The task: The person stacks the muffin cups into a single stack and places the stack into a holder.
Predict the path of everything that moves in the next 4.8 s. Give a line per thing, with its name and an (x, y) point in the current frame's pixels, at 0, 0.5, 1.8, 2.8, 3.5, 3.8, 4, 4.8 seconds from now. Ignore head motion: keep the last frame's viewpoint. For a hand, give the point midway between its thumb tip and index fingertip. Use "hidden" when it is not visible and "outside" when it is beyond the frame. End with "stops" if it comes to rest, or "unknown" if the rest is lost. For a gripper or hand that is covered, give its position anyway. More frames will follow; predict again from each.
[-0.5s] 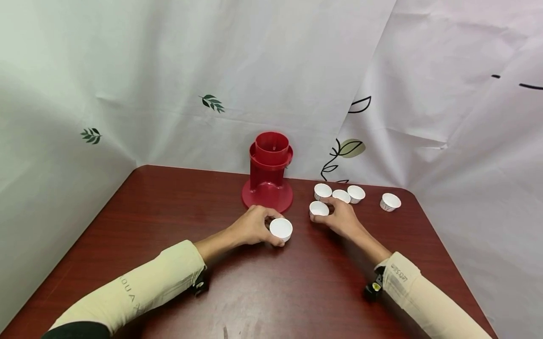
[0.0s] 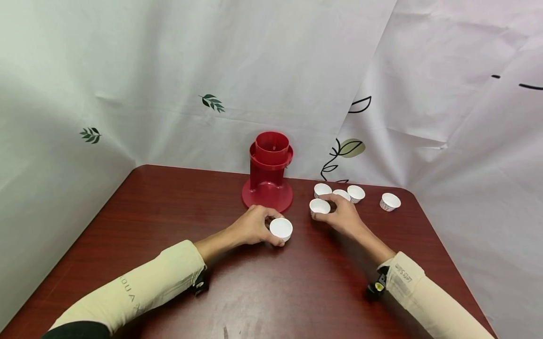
white paper muffin cup: (320, 208) (319, 206) (298, 214) (285, 221) (282, 226) stops
right hand: (314, 208) (313, 205) (290, 215) (277, 221) (282, 224) (287, 221) (289, 221) (300, 211)

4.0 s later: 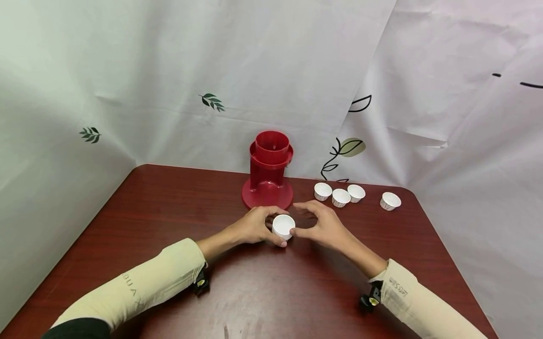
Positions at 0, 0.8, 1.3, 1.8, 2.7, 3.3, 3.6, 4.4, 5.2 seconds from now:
right hand: (289, 220) (300, 210) (312, 204) (325, 203) (349, 198) (365, 197) (369, 197) (388, 192) (392, 199)

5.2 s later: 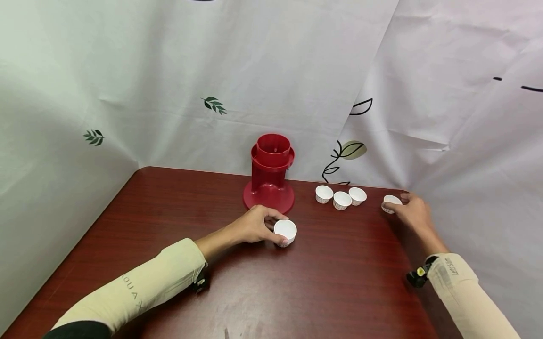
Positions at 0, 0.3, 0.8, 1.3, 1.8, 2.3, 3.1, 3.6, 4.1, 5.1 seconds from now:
white paper muffin cup: (391, 204) (392, 204) (392, 203) (390, 200) (385, 195) (378, 191) (358, 191) (346, 194) (337, 198) (320, 203)
right hand: (393, 201) (392, 202) (390, 202) (388, 198) (383, 191) (374, 188) (353, 188) (341, 192) (332, 194) (313, 201)

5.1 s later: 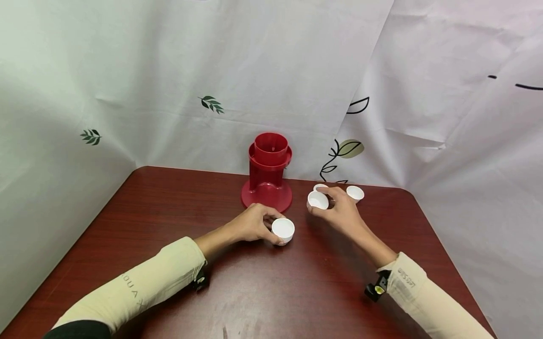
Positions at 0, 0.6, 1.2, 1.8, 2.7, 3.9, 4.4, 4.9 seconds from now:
white paper muffin cup: (317, 202) (309, 205) (302, 208) (292, 215) (284, 227) stops
right hand: (311, 199) (301, 204) (293, 208) (283, 216) (277, 222) (292, 213) (303, 209) (315, 201)

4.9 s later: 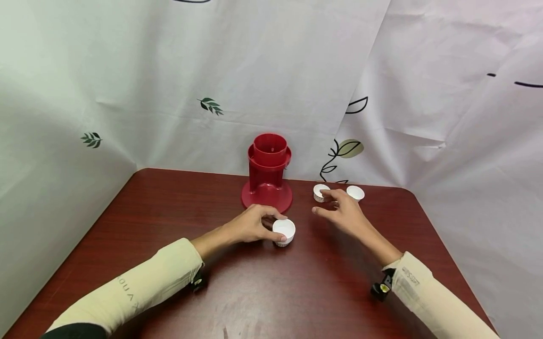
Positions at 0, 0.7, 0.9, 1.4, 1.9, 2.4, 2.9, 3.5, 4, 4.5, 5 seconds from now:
white paper muffin cup: (322, 193) (322, 193) (321, 193) (321, 193) (321, 193) (316, 192) (316, 193) (315, 195) (311, 198) (305, 204) (298, 211)
right hand: (315, 201) (322, 192) (322, 190) (320, 190) (317, 193) (312, 191) (311, 191) (310, 194) (307, 198) (300, 204) (293, 213)

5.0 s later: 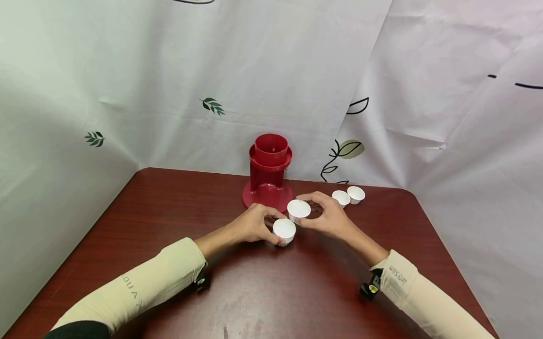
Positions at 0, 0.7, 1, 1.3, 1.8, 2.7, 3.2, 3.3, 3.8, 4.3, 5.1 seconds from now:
white paper muffin cup: (299, 211) (290, 218) (287, 221) (285, 223) (285, 228) stops
right hand: (293, 213) (285, 220) (282, 223) (281, 225) (286, 224) (298, 217) (305, 213) (307, 211) (317, 208) (331, 202) (348, 194)

